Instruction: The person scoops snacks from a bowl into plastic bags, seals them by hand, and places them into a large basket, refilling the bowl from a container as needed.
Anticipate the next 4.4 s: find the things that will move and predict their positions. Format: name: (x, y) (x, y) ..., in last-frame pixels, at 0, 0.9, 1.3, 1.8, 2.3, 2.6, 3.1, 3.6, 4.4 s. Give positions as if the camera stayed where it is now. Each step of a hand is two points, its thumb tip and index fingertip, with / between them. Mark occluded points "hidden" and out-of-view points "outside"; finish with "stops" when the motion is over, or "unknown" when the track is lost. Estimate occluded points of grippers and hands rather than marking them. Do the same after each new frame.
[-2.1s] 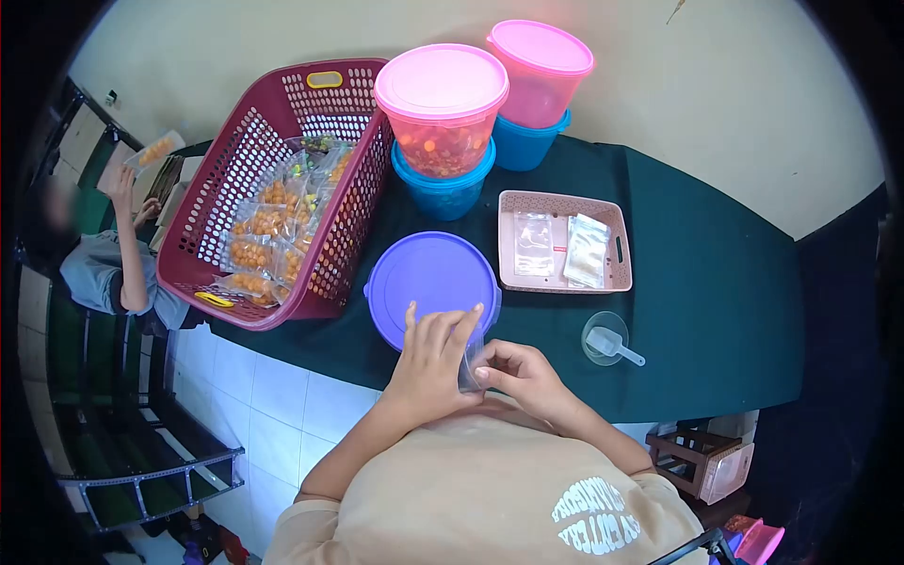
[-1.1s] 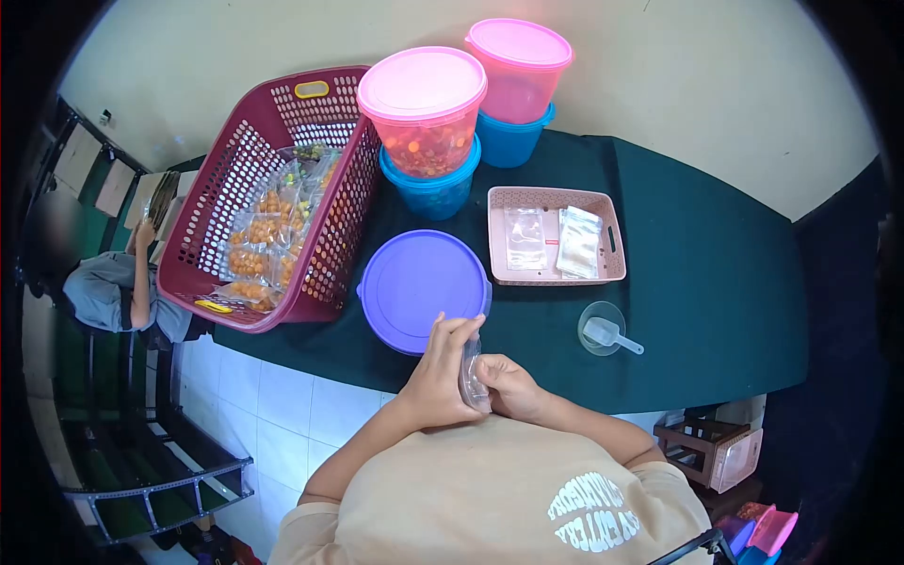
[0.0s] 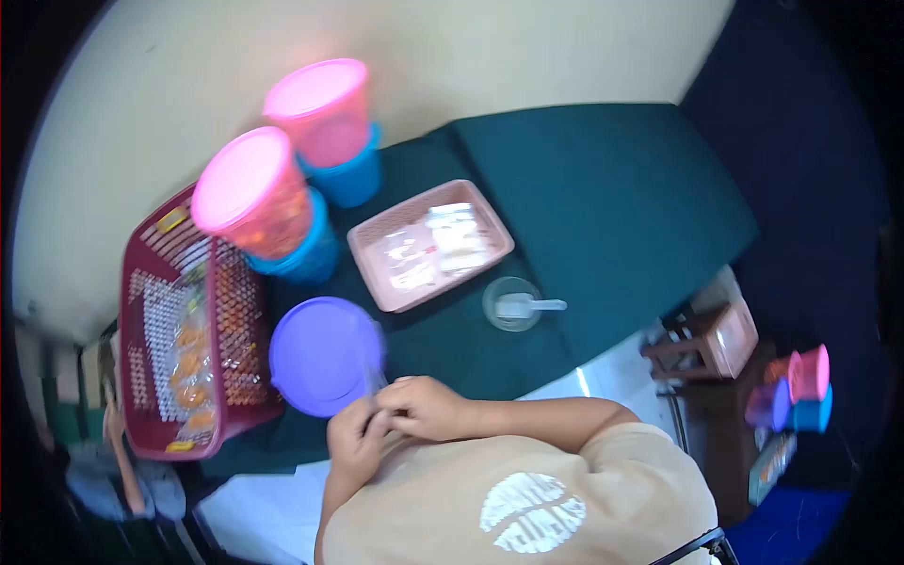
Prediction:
clear plastic zip bag: (370, 370) (402, 367) (383, 369) (372, 364) (369, 383) (364, 416) (355, 425) (322, 446) (273, 462)
left hand: (386, 412)/(384, 416) (419, 404)/(411, 415) (401, 415)/(392, 418) (388, 419)/(379, 422) (371, 426)/(360, 433) (405, 442)/(348, 399) (382, 443)/(334, 394) (344, 444)/(305, 424) (289, 455)/(256, 442)
right hand: (383, 422)/(389, 415) (427, 410)/(432, 413) (413, 417)/(417, 411) (400, 416)/(407, 412) (403, 395)/(395, 386) (382, 411)/(366, 395) (370, 415)/(359, 391) (349, 431)/(342, 406) (361, 406)/(358, 399)

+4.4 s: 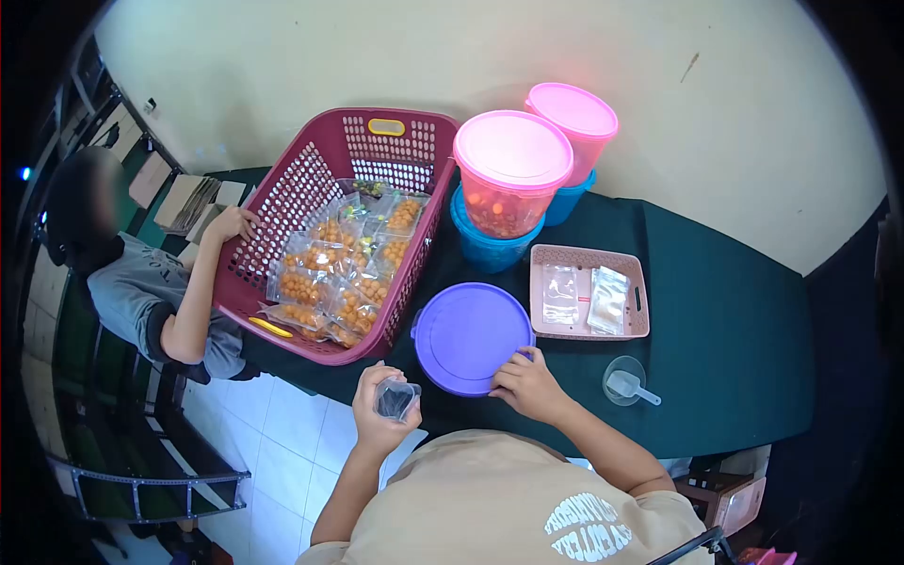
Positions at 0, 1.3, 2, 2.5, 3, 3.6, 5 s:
clear plastic zip bag: (395, 400) (396, 365) (432, 374) (440, 380) (445, 371) (426, 371) (468, 397)
round purple lid: (473, 339) (500, 147) stops
translucent white plastic scoop: (629, 386) (630, 386) (600, 362) (523, 362) (520, 376) (539, 374) (533, 393)
left hand: (414, 402)/(395, 375) (416, 367)/(400, 355) (449, 377)/(436, 356) (457, 386)/(443, 366) (462, 375)/(453, 356) (446, 382)/(426, 353) (491, 419)/(492, 371)
right hand: (494, 394)/(497, 387) (643, 396)/(660, 381) (632, 377)/(633, 378) (550, 370)/(554, 371) (550, 382)/(548, 389) (575, 367)/(578, 384) (580, 370)/(587, 377)

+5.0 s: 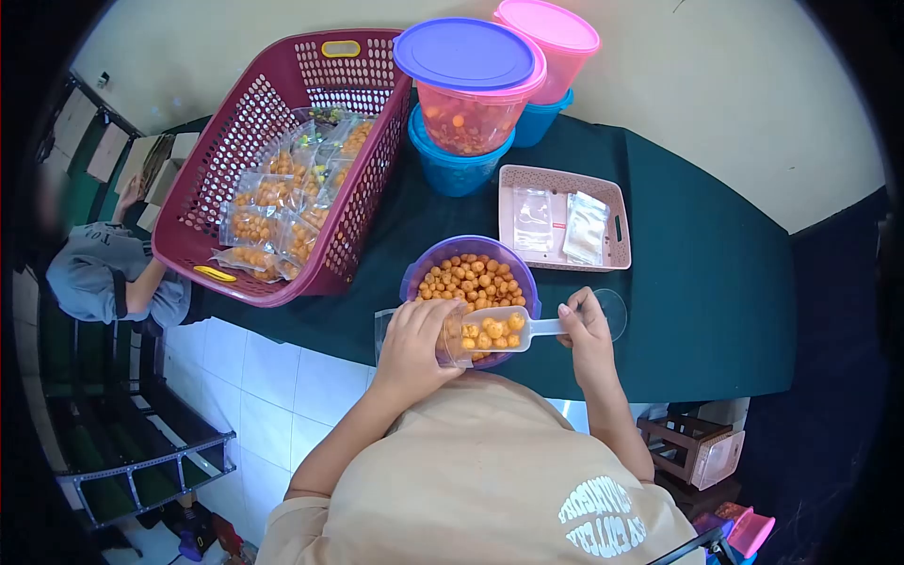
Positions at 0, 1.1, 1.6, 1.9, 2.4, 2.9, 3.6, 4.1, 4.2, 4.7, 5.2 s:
clear plastic zip bag: (431, 336) hidden hidden (430, 336) (432, 335) (435, 334) (457, 336) (463, 352) (457, 364) (479, 381) (439, 348)
translucent white plastic scoop: (506, 329) (509, 330) (508, 331) (508, 328) (509, 326) (509, 327) (502, 330) (467, 353) (464, 365) (504, 389) (525, 332)
right hand: (560, 305)/(568, 313) (566, 307)/(574, 314) (565, 308)/(573, 313) (566, 307)/(574, 312) (567, 305)/(575, 310) (566, 304)/(575, 308) (547, 313)/(560, 310) (489, 374)/(495, 363) (485, 390)/(492, 381) (521, 405)/(539, 393) (574, 334)/(589, 326)

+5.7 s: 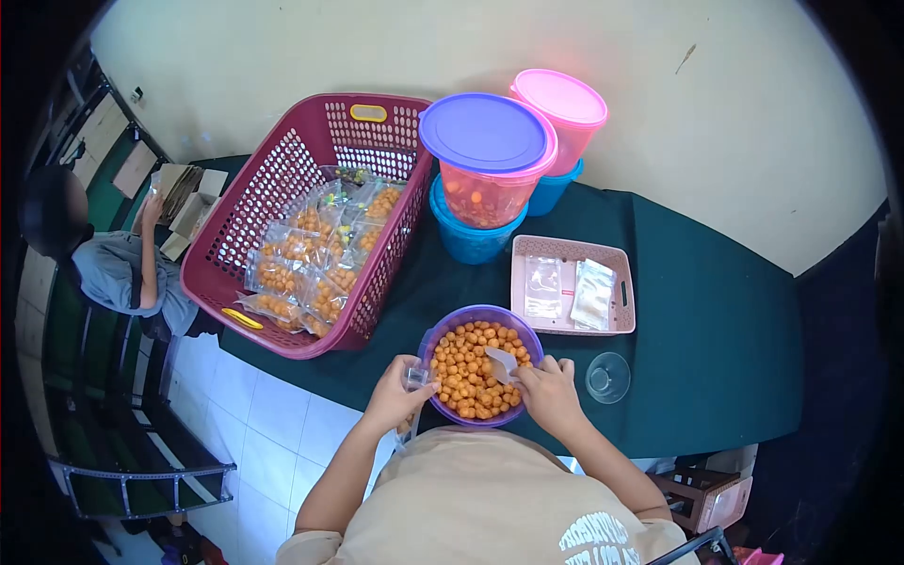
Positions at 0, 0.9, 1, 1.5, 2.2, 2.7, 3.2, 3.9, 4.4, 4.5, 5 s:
clear plastic zip bag: (417, 381) (426, 386) (423, 388) (436, 384) (449, 393) (459, 382) (476, 377) (436, 360) (432, 366) (433, 370) (420, 365)
translucent white plastic scoop: (504, 366) (521, 370) (526, 366) (549, 369) (520, 394) (526, 376) (534, 367) (546, 360) (548, 374) (557, 369) (607, 387)
left hand: (435, 386)/(414, 364) (446, 401)/(428, 371) (445, 402)/(428, 373) (460, 402)/(439, 360) (486, 422)/(481, 365) (488, 413)/(489, 351) (497, 407)/(498, 341) (458, 380)/(446, 319) (409, 351)/(425, 299) (406, 335)/(417, 305) (388, 345)/(400, 302)
right hand: (519, 385)/(521, 380) (538, 390)/(541, 375) (545, 390)/(547, 374) (569, 385)/(577, 377) (549, 390)/(564, 392) (555, 359)/(569, 357) (557, 349)/(573, 342) (577, 349)/(592, 350) (571, 372)/(583, 376) (583, 373)/(591, 374) (623, 394)/(625, 396)

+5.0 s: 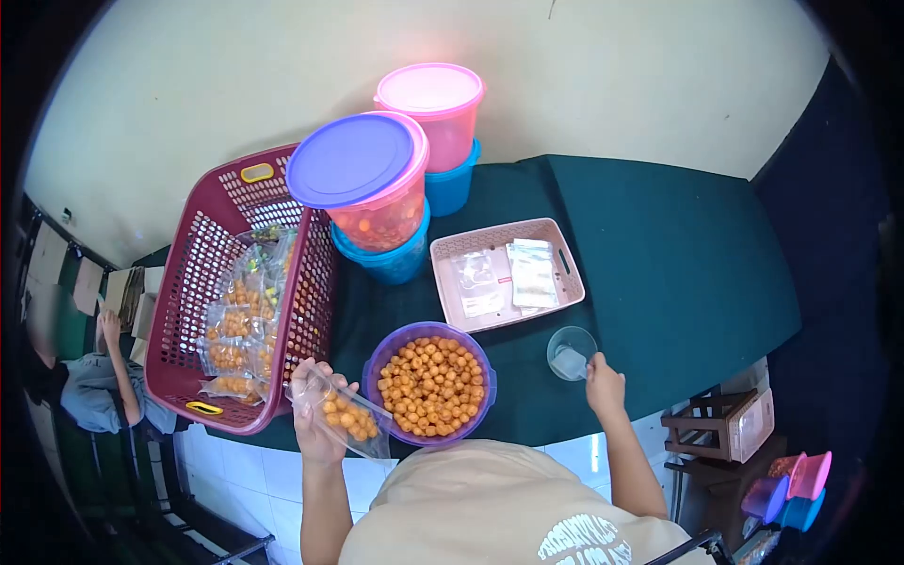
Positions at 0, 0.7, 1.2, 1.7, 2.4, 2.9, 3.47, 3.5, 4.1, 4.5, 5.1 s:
clear plastic zip bag: (343, 415) (314, 431) (294, 433) (294, 414) (302, 430) (355, 461) (389, 436) (389, 437) (399, 439) stops
round purple lid: (350, 160) (350, 160) (348, 158) (388, 355) (410, 372) stops
purple bowl of orange snack balls: (429, 383) (418, 377) (407, 375) stops
left hand: (302, 407)/(309, 360) (289, 425)/(286, 379) (301, 450)/(292, 395) (303, 432)/(293, 381) (309, 443)/(296, 387) (337, 471)/(362, 410) (364, 431)/(364, 425) (362, 430)/(363, 426) (387, 434)/(380, 431) stops
right hand: (591, 367)/(595, 367) (458, 422)/(474, 392) (337, 205)/(337, 186) (429, 421)/(422, 411) (416, 441)/(417, 432) (375, 470)/(360, 440) (399, 433)/(394, 414) (400, 432)/(395, 414) (417, 421)/(417, 419) (401, 432)/(399, 423) (402, 436)/(403, 429)

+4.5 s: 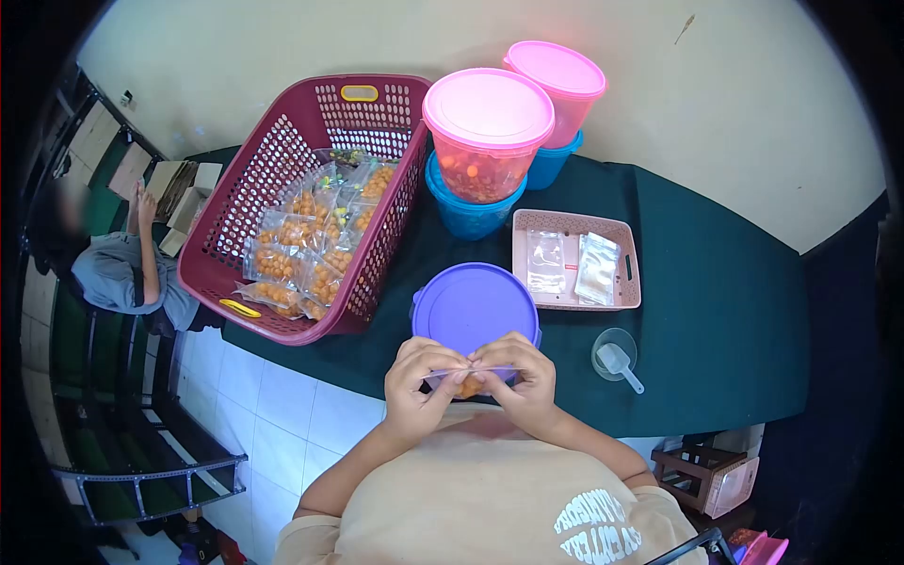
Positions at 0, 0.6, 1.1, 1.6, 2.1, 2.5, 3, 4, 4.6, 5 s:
clear plastic zip bag: (470, 383) (471, 385) (477, 381) (489, 377) (474, 342) (478, 371) (467, 384) (446, 350) (432, 353) (307, 260)
left hand: (466, 372)/(459, 369) (466, 377)/(461, 372) (469, 373)/(467, 372) (472, 386)/(471, 382) (482, 385)/(471, 351) (472, 379)/(474, 367) (461, 383)/(461, 381) (429, 353)/(431, 331) (424, 378)/(420, 337) (297, 284)/(300, 252)
right hand: (474, 375)/(478, 365) (475, 379)/(479, 372) (475, 370)/(480, 361) (506, 349)/(509, 346) (476, 382)/(481, 360) (483, 373)/(487, 358) (478, 378)/(483, 370) (443, 396)/(444, 358) (423, 380)/(424, 360) (299, 305)/(304, 269)

